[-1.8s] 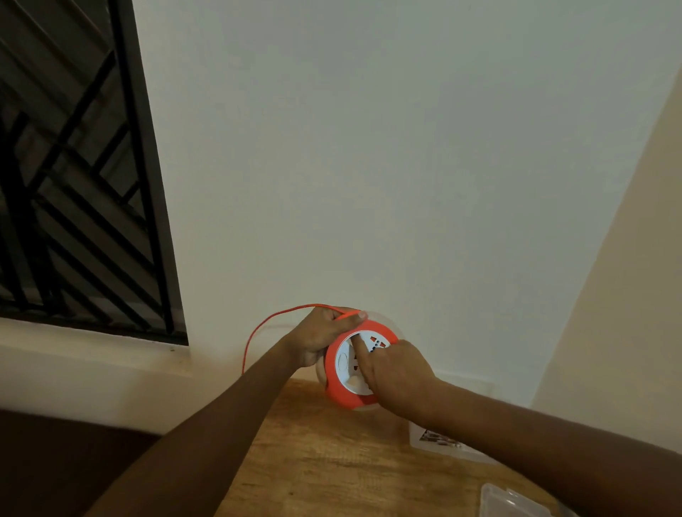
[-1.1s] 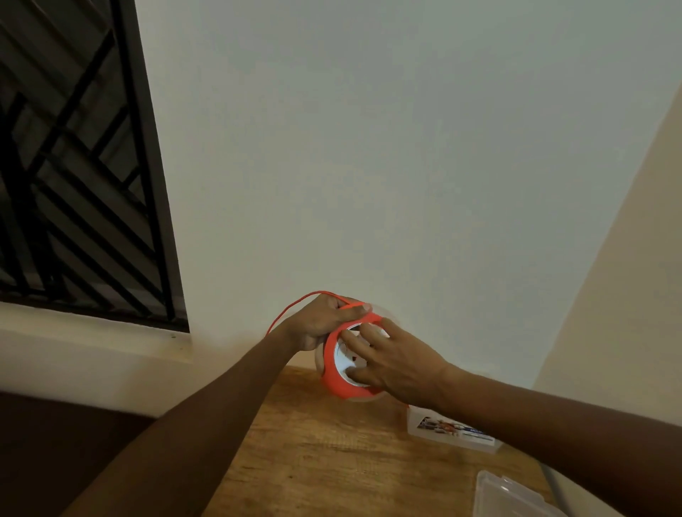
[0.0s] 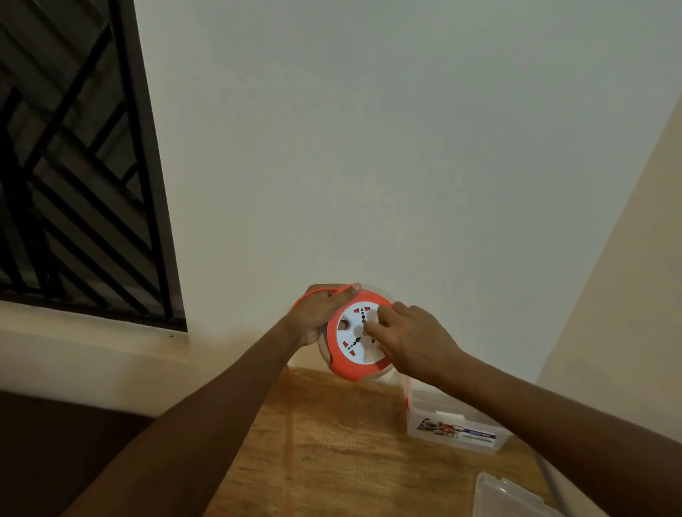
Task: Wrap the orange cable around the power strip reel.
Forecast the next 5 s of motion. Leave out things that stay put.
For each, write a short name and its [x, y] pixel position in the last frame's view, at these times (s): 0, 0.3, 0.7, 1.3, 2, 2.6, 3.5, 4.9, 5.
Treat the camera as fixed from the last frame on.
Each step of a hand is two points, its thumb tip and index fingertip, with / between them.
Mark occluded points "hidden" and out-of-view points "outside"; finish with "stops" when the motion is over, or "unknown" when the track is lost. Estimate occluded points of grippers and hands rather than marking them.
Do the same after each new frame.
orange and white power strip reel with cable: [361, 333] [362, 335] [359, 336] [360, 336] [353, 352] [365, 333] [360, 337] [347, 360] [346, 360]
left hand: [356, 287]/[359, 297] [363, 286]/[363, 293] [364, 288]/[364, 296] [354, 292]/[359, 300] [362, 305]/[365, 314] [356, 290]/[359, 301] [357, 293]/[361, 304] [355, 312]/[356, 322] [354, 312]/[357, 322]
right hand: [383, 363]/[367, 329] [385, 366]/[348, 345] [388, 367]/[349, 348] [352, 355]/[370, 312] [374, 388]/[335, 353] [354, 310]/[379, 299] [371, 368]/[343, 322] [368, 382]/[333, 356] [361, 386]/[329, 355]

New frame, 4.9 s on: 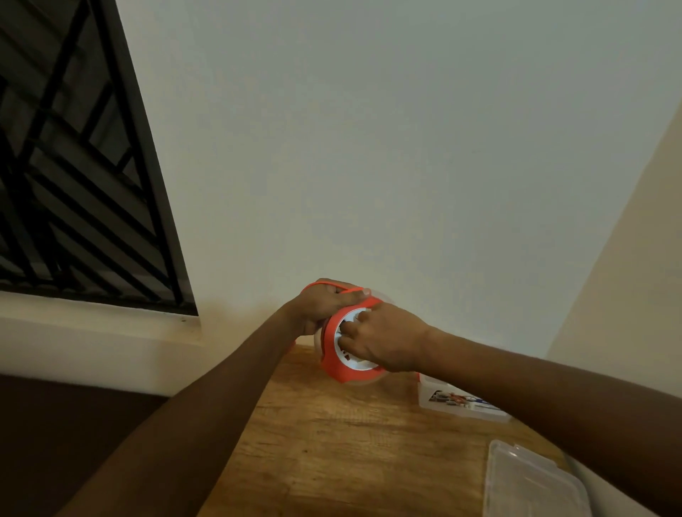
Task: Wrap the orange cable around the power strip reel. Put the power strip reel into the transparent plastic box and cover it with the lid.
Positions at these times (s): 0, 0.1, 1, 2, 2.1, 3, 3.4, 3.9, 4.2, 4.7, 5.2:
orange and white power strip reel with cable: [356, 338] [355, 338] [348, 332] [304, 391] [303, 393] [297, 400] stops
transparent plastic box with red latches: [465, 392] [465, 392] [465, 392] [465, 392] [465, 392] [465, 392] [465, 392] [464, 377] [465, 379] [417, 377] [392, 384]
transparent plastic lid: [535, 486] [535, 486] [535, 486] [535, 486] [535, 486] [535, 486] [535, 486] [581, 482] [574, 489] [497, 491] [407, 460]
left hand: [362, 289]/[364, 300] [362, 289]/[364, 299] [338, 289]/[339, 303] [289, 387]/[284, 376] [288, 388]/[282, 379] [303, 380]/[296, 371] [429, 378]/[421, 355] [429, 377]/[412, 369] [427, 384]/[418, 378] [374, 367]/[368, 370] [351, 378]/[346, 383]
right hand: [378, 358]/[342, 334] [372, 363]/[338, 334] [356, 330]/[368, 311] [306, 399]/[328, 390] [305, 400]/[326, 393] [350, 433]/[361, 417] [484, 472]/[500, 461] outside outside [501, 499]/[490, 490] [395, 426]/[384, 423]

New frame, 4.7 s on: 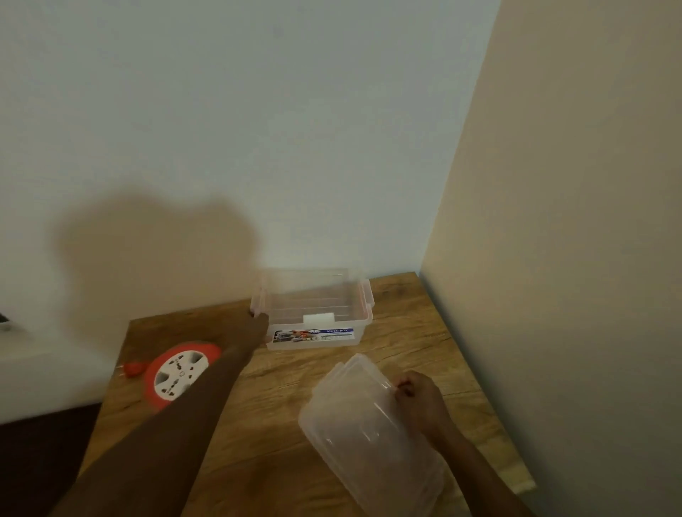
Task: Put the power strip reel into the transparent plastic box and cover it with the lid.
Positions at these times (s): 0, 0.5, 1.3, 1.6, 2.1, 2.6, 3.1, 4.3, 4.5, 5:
orange and white power strip reel with cable: [182, 375] [182, 375] [182, 375] [182, 375] [182, 375] [182, 375] [182, 375] [162, 315] [232, 287] [295, 314]
transparent plastic box with red latches: [312, 310] [286, 327] [286, 335] stops
transparent plastic lid: [373, 437] [301, 429] [299, 463] [301, 458] [305, 450] [306, 436] stops
left hand: [263, 317]/[260, 320] [238, 337]/[236, 343] [235, 349]/[233, 353] [234, 352]/[230, 356] [232, 349]/[230, 355] [210, 354]/[213, 359] [151, 354]/[154, 365] [131, 292]/[136, 300] [195, 272]/[200, 267] [261, 301]/[273, 295]
right hand: [401, 395]/[390, 392] [294, 371]/[282, 371] [287, 399]/[278, 400] [285, 397]/[278, 393] [278, 428]/[288, 401] [279, 418]/[288, 391] [203, 426]/[201, 386] [169, 320]/[208, 303] [240, 286]/[272, 274] [304, 316]/[321, 297]

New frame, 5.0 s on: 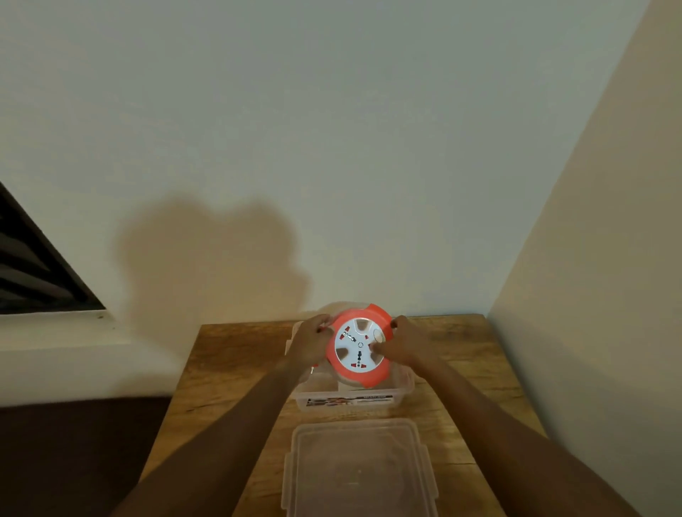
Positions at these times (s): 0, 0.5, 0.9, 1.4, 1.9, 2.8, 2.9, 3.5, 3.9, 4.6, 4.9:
orange and white power strip reel with cable: [360, 345] [358, 375] [356, 372] stops
transparent plastic lid: [359, 476] [359, 476] [359, 476] [360, 482] [362, 462] [353, 298] [353, 299] [354, 353] [353, 354] [352, 361] [352, 361]
left hand: [329, 327]/[341, 323] [340, 357]/[347, 352] [337, 353]/[341, 346] [284, 469]/[282, 457] [270, 450]/[279, 452] [280, 282]/[295, 289] [277, 286]/[293, 294] [296, 352]/[300, 340] [291, 355]/[296, 351] [282, 370]/[286, 365] [288, 374]/[294, 368]
right hand: [369, 349]/[387, 331] [366, 373]/[387, 348] [371, 353]/[386, 337] [426, 452]/[424, 468] [441, 431]/[433, 432] [430, 286]/[422, 291] [429, 289]/[423, 293] [403, 353]/[413, 338] [412, 343]/[411, 337] [323, 391]/[322, 376] [305, 402]/[297, 391]

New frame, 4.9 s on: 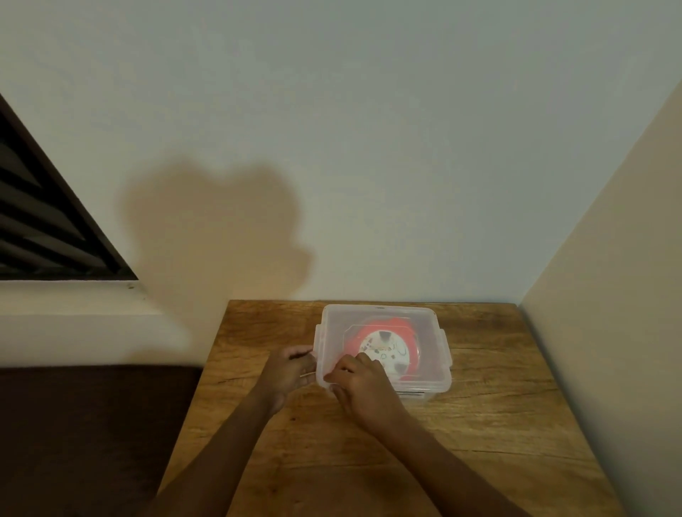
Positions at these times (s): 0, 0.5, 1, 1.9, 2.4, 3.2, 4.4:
orange and white power strip reel with cable: [384, 353] [384, 353] [384, 353] [384, 353] [384, 353] [384, 353] [420, 336]
transparent plastic box with red latches: [383, 358] [383, 358] [383, 358] [383, 358] [383, 358] [381, 360] [422, 339]
transparent plastic lid: [383, 346] [383, 349] [383, 350] [383, 350] [383, 350] [382, 350] [420, 327]
left hand: [317, 356]/[324, 350] [319, 345]/[323, 333] [318, 344]/[326, 338] [321, 352]/[317, 331] [322, 351]/[319, 338] [294, 329]/[309, 342] [346, 321]/[364, 317]
right hand: [335, 384]/[327, 373] [431, 344]/[445, 336] [422, 326]/[434, 305] [437, 337]/[432, 347] [440, 337]/[443, 331] [427, 357]/[437, 345] [482, 335]/[471, 327]

